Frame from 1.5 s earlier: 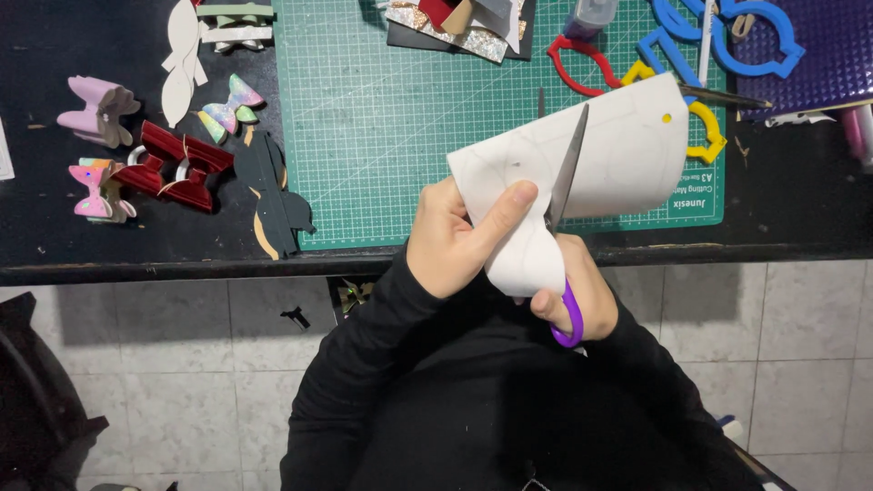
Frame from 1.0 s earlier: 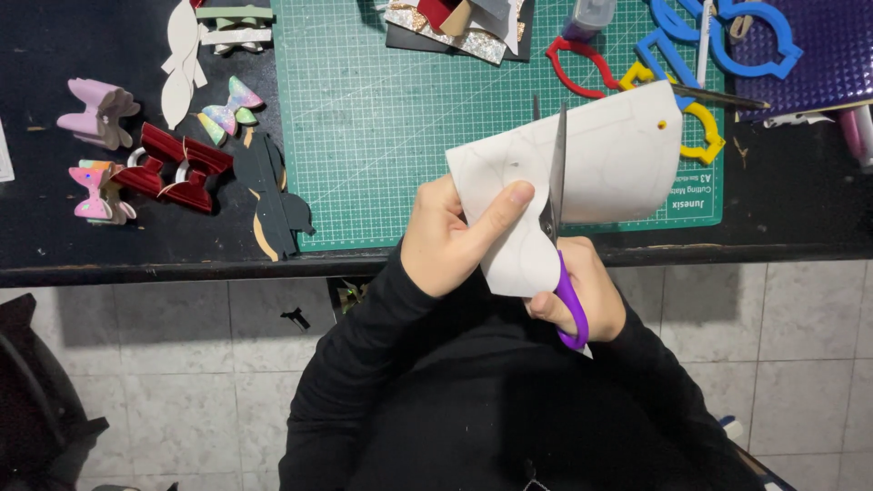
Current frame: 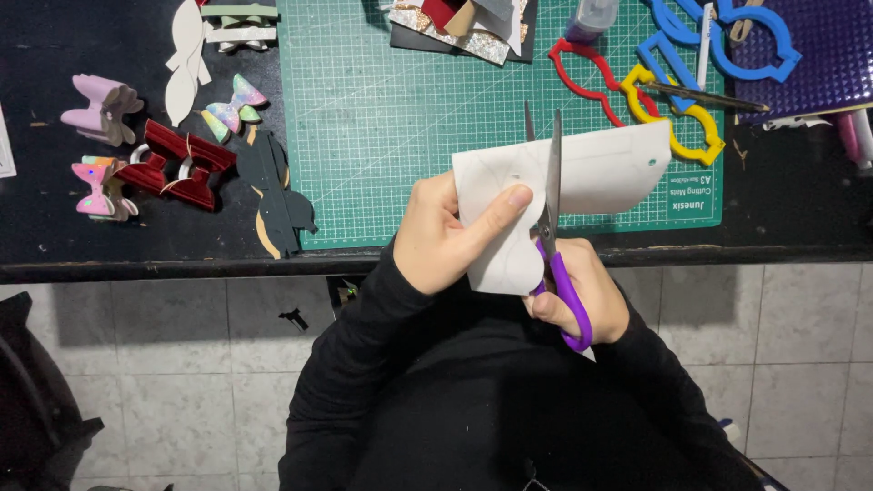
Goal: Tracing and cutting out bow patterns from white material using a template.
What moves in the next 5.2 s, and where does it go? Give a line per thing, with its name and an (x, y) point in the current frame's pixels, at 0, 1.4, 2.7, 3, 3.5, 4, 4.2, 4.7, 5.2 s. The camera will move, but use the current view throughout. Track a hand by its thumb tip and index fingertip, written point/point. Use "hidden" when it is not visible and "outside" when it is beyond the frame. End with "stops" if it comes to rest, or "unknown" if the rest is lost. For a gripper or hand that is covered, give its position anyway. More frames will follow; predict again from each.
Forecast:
purple-handled scissors: (548, 237) (550, 237) (560, 241) (558, 240) (552, 235) (527, 192) (541, 173) (555, 125) (613, 136)
white bow-shaped piece: (499, 217) (490, 229) (493, 239) (497, 240) (514, 239) (489, 209) (455, 192) (479, 206) (472, 114)
white sheet with punched hole: (608, 168) (601, 190) (604, 207) (602, 204) (593, 189) (560, 158) (494, 174) stops
left hand: (523, 198)/(526, 182) (521, 207)/(520, 204) (524, 220)/(523, 224) (527, 223)/(528, 222) (531, 210)/(543, 211) (501, 179)/(515, 186) (467, 166)/(476, 172) (462, 240)/(473, 214) (492, 175)/(478, 177)
right hand: (541, 303)/(532, 289) (540, 315)/(555, 287) (549, 317)/(572, 291) (545, 316)/(567, 293) (529, 294)/(509, 264) (501, 240)/(499, 242) (507, 224)/(520, 234) (509, 175)/(520, 162) (542, 175)/(549, 171)

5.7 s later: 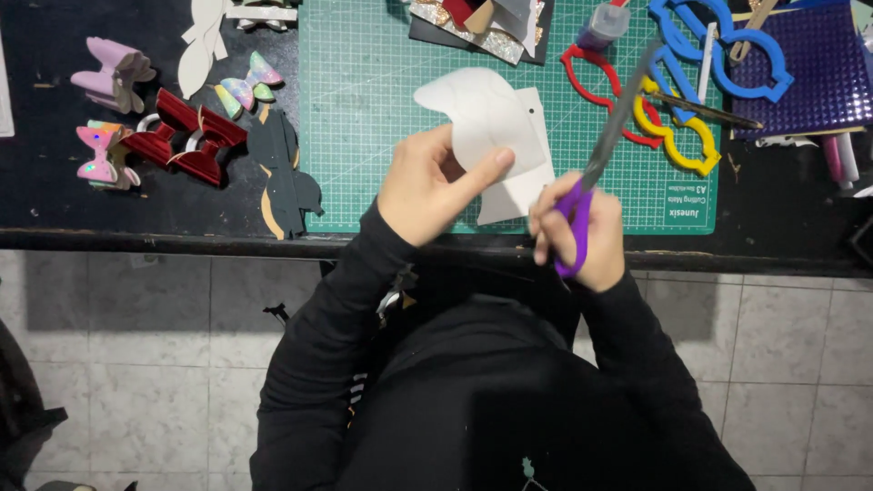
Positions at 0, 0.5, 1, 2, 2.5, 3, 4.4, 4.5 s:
purple-handled scissors: (593, 169) (543, 229) (544, 226) (548, 222) (550, 225) (551, 224) (560, 231) (560, 231)
white bow-shaped piece: (486, 123) (501, 142) (506, 138) (511, 135) (488, 121) (490, 123) (500, 130) (501, 131)
left hand: (506, 162)/(501, 152) (518, 172)/(510, 159) (524, 175)/(511, 169) (526, 175)/(513, 168) (529, 181)/(506, 144) (531, 183)/(507, 147) (531, 199)/(510, 151) (529, 201)/(509, 146)
right hand: (544, 208)/(544, 211) (529, 296)/(531, 272) (519, 291)/(528, 266) (518, 289)/(542, 269) (521, 286)/(528, 269) (536, 284)/(529, 267) (533, 296)/(545, 281) (531, 296)/(545, 280)

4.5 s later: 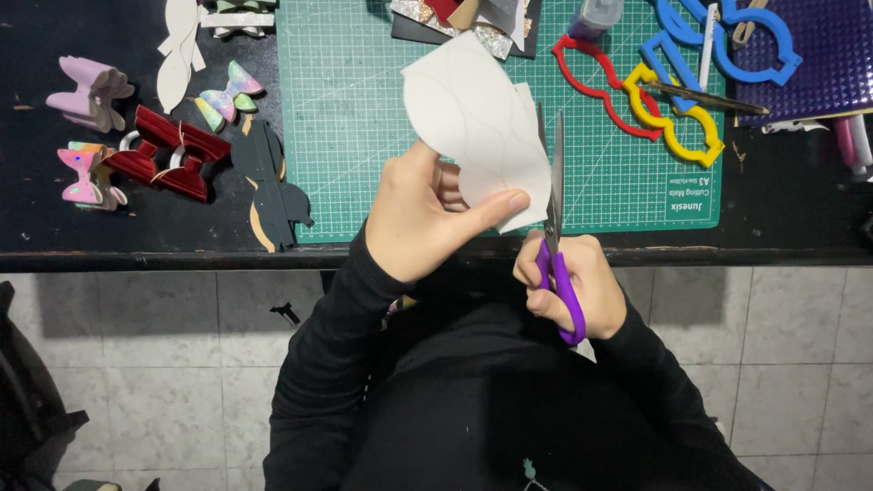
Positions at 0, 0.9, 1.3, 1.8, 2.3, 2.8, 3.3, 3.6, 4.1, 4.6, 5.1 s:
white bow-shaped piece: (483, 131) (495, 130) (494, 132) (497, 142) (495, 147) (505, 152) (505, 157) (507, 161) (512, 169) stops
left hand: (515, 204)/(493, 146) (514, 196)/(488, 127) (511, 199)/(487, 122) (518, 203)/(492, 137) (515, 205)/(493, 130) (519, 197)/(486, 86) (516, 199)/(490, 89) (520, 201)/(497, 85) (526, 214)/(501, 86) (527, 213)/(505, 89) (525, 190)/(509, 184)
right hand: (522, 302)/(539, 282) (532, 300)/(548, 280) (528, 308)/(548, 284) (531, 306)/(541, 278) (528, 308)/(550, 283) (539, 311)/(541, 281) (539, 311)/(561, 285) (542, 315)/(562, 283) (550, 310)/(570, 277) (543, 308)/(571, 280) (543, 305)/(566, 283)

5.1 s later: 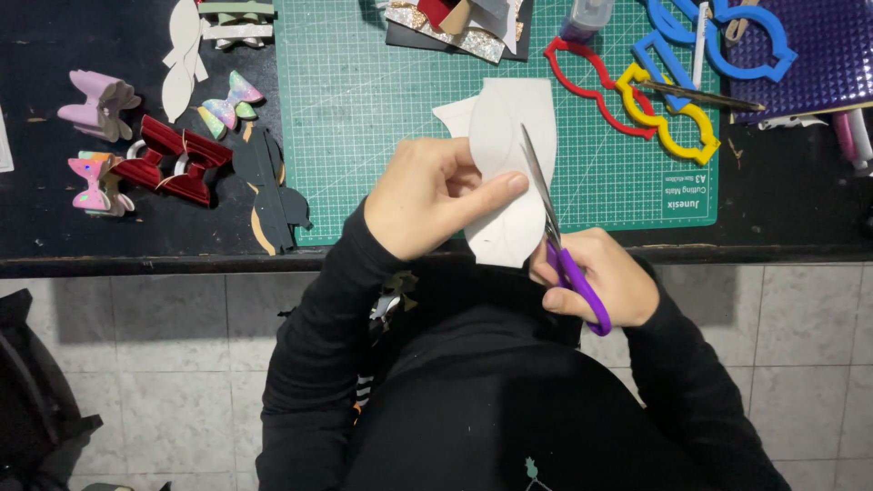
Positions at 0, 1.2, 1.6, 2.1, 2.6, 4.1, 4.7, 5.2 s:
white bow-shaped piece: (509, 172) (509, 188) (512, 191) (520, 199) (526, 200) (515, 200) (514, 206) (506, 205)
left hand: (518, 191)/(505, 185) (520, 202)/(511, 202) (518, 184)/(512, 173) (524, 193)/(517, 178) (528, 192)/(524, 181) (523, 197)/(522, 184) (524, 199)/(519, 193) (521, 199)/(518, 197)
right hand: (540, 305)/(566, 283) (527, 299)/(510, 259) (523, 293)/(511, 266) (531, 304)/(506, 240) (530, 295)/(501, 258) (534, 290)/(515, 266) (545, 295)/(526, 278) (529, 296)/(517, 262)

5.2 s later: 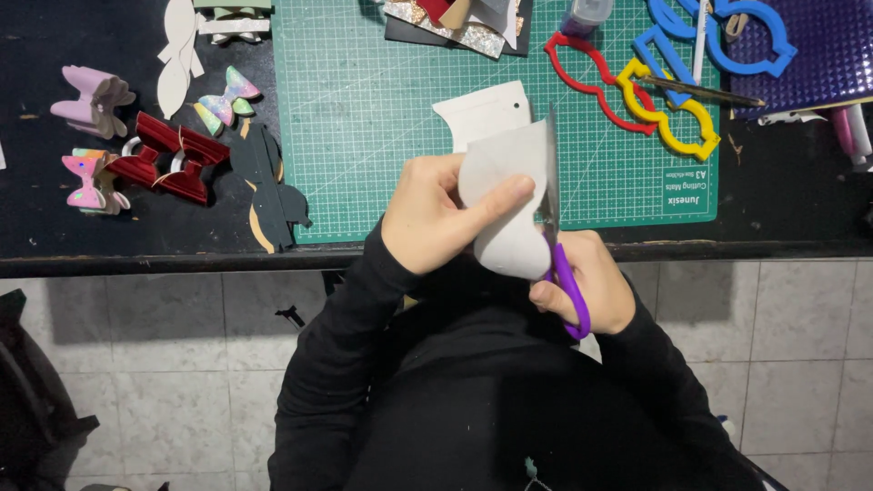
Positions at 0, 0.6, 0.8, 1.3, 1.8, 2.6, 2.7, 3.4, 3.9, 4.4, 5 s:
white bow-shaped piece: (509, 200) (504, 203) (503, 203) (505, 204) (503, 207) (506, 215) (505, 216) (505, 216) (517, 218) stops
left hand: (525, 194)/(521, 192) (521, 187)/(496, 199) (524, 186)/(506, 196) (520, 180)/(517, 177) (523, 188)/(508, 194) (527, 193)/(526, 189) (527, 193)/(527, 189) (525, 194)/(527, 190) (536, 195)/(526, 207) stops
right hand: (532, 292)/(520, 258) (532, 287)/(533, 268) (530, 292)/(545, 272) (542, 294)/(542, 271) (539, 296)/(551, 272) (550, 299)/(560, 271) (549, 299)/(560, 272) (543, 297)/(559, 278) (532, 284)/(516, 263) (521, 277)/(516, 254) (520, 275)/(517, 253)

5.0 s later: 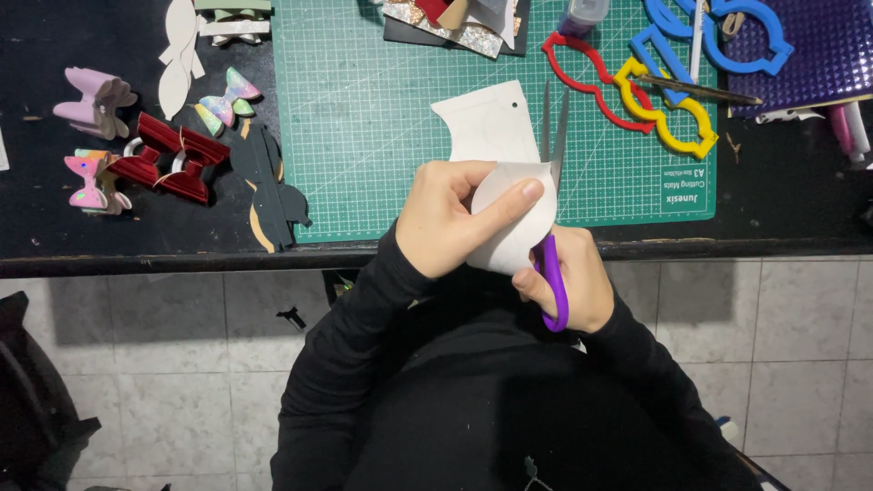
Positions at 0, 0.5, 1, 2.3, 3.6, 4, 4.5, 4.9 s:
purple-handled scissors: (552, 215) (560, 225) (566, 231) (543, 206) (541, 217) stops
white bow-shaped piece: (514, 217) (487, 205) (488, 212) (493, 114) (519, 129) (518, 123) stops
left hand: (532, 194)/(528, 202) (512, 187)/(500, 191) (517, 204)/(498, 201) (500, 165)/(507, 161) (505, 172)/(500, 189) (513, 175)/(506, 190) stops
right hand: (518, 275)/(516, 254) (559, 311)/(577, 269) (572, 311)/(591, 274) (508, 268)/(537, 265) (521, 295)/(545, 269) (523, 294)/(541, 270) (526, 288)/(524, 266) (523, 284)/(533, 270)

